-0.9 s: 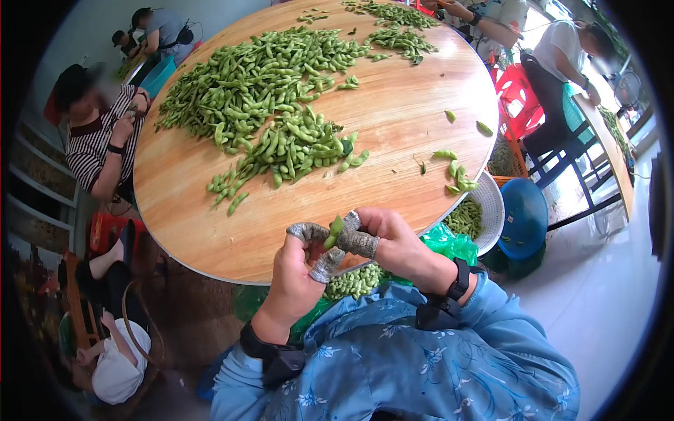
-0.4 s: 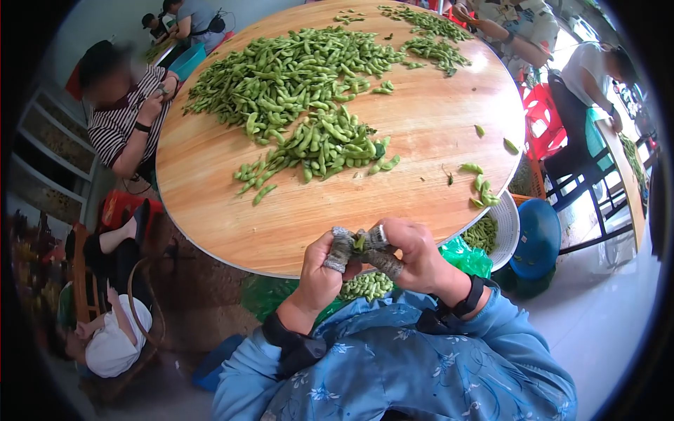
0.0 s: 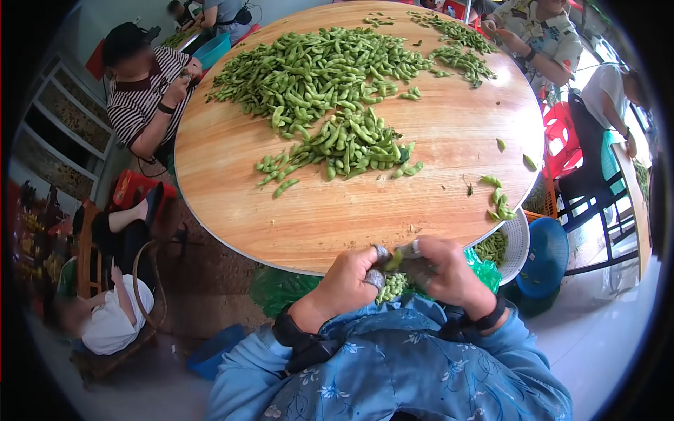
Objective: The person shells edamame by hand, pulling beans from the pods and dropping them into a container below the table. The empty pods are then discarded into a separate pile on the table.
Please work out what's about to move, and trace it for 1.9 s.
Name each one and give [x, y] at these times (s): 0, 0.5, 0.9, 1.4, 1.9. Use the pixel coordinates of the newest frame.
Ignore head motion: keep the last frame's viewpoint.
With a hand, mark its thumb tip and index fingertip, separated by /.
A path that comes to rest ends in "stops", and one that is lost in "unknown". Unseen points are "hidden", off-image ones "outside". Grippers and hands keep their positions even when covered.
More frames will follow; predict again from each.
green edamame pod: hidden hidden [346, 213] [374, 235] [379, 237]
left hand: [382, 275]/[390, 266] [331, 173]/[318, 168] [347, 226]/[341, 216] [373, 248]/[366, 238] [372, 252]/[372, 240]
right hand: [409, 269]/[406, 259] [511, 226]/[510, 220] [381, 236]/[372, 225] [381, 242]/[371, 240] [385, 245]/[375, 243]

